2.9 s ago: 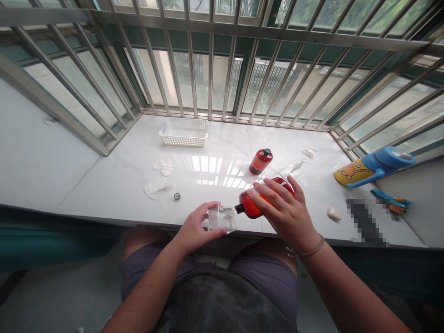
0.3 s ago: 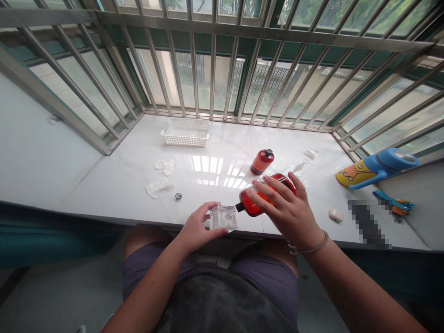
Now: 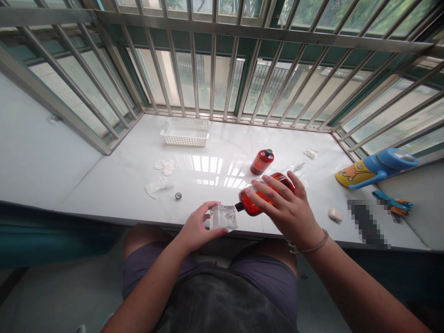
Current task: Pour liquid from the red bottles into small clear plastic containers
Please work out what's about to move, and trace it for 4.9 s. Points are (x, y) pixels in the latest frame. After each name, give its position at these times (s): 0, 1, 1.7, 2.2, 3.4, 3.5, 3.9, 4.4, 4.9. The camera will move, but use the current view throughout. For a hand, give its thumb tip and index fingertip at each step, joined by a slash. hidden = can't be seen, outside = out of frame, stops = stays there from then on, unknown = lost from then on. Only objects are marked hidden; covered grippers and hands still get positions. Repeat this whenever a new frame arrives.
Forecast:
large red bottle: (264, 195) (262, 194) (262, 193) (261, 192) (259, 191) (259, 191) (258, 191) (256, 192) (253, 192)
right hand: (263, 197)/(247, 193) (263, 196)/(245, 193) (262, 197)/(243, 194) (260, 196)/(244, 194) (257, 195)/(238, 196) (258, 195)/(238, 196) (255, 196)/(238, 197) (254, 196)/(236, 200) (251, 198)/(235, 200)

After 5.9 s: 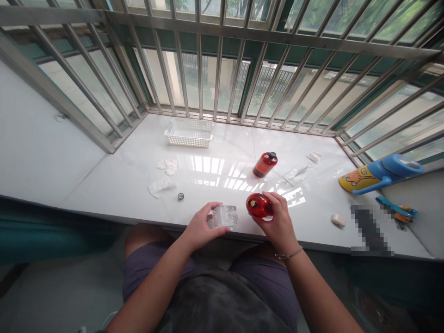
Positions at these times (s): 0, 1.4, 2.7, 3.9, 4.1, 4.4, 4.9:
clear square plastic container: (225, 216) (223, 203) (223, 203) (221, 222) (221, 221) (223, 221) (225, 221)
small black bottle cap: (180, 196) (180, 196) (236, 220) (225, 219) stops
left hand: (228, 229)/(222, 207) (183, 199)/(178, 189) (229, 223)/(224, 190) (224, 232)/(224, 211) stops
right hand: (255, 211)/(263, 193) (250, 223)/(273, 199) (251, 222)/(242, 214) (231, 224)/(224, 217) (230, 223)/(225, 213) (230, 222)/(229, 216) (230, 222)/(234, 216)

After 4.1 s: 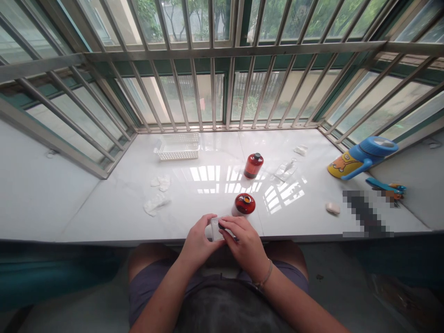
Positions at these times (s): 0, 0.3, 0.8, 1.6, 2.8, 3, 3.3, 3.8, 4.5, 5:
large red bottle: (243, 205) (243, 205) (243, 205) (243, 205) (235, 212) (235, 212) stops
clear square plastic container: (215, 229) (217, 229) (219, 229) (205, 208) stops
small black bottle cap: (222, 227) (222, 226) (224, 226) (247, 200) (235, 205) stops
left hand: (221, 238)/(217, 218) (222, 240)/(217, 218) (221, 239)/(218, 218) (210, 215)/(202, 200) (238, 220)/(237, 199) (237, 221)/(237, 199) (235, 220)/(237, 199) (244, 217)/(241, 199) stops
right hand: (223, 230)/(215, 221) (222, 229)/(219, 223) (222, 229)/(224, 223) (248, 203)/(248, 195) (240, 213)/(236, 207) (240, 213)/(236, 207) (240, 213)/(236, 208) (240, 216)/(235, 207) (242, 221)/(245, 204) (242, 220)/(247, 202)

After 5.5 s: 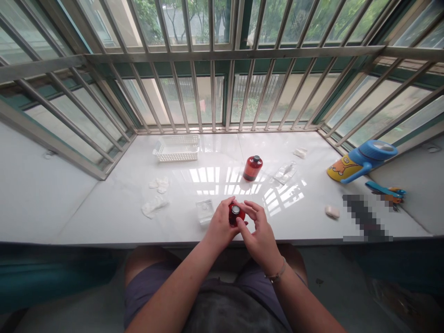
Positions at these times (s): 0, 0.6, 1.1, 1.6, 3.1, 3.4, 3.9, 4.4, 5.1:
large red bottle: (237, 216) (236, 214) (236, 214) (235, 215) (274, 202) (296, 193) stops
clear square plastic container: (204, 212) (204, 212) (204, 212) (204, 212) (207, 210) (226, 207) (231, 209) stops
small black bottle cap: (236, 211) (236, 211) (235, 211) (236, 211) (282, 193) (308, 184) stops
translucent white container top: (161, 205) (161, 205) (161, 205) (161, 205) (161, 205) (161, 205) hidden hidden (221, 200)
left hand: (245, 222)/(234, 198) (244, 223)/(231, 195) (241, 217)/(226, 196) (244, 220)/(227, 196) (205, 217)/(203, 200) (225, 215)/(223, 197) (181, 201)/(179, 194) (172, 200)/(169, 196) (224, 203)/(220, 197)
right hand: (240, 220)/(244, 204) (238, 215)/(240, 200) (232, 214)/(242, 205) (236, 215)/(241, 204) (269, 205)/(281, 191) (293, 194)/(308, 182) (300, 207)/(325, 194) (243, 223)/(248, 205) (224, 219)/(233, 199)

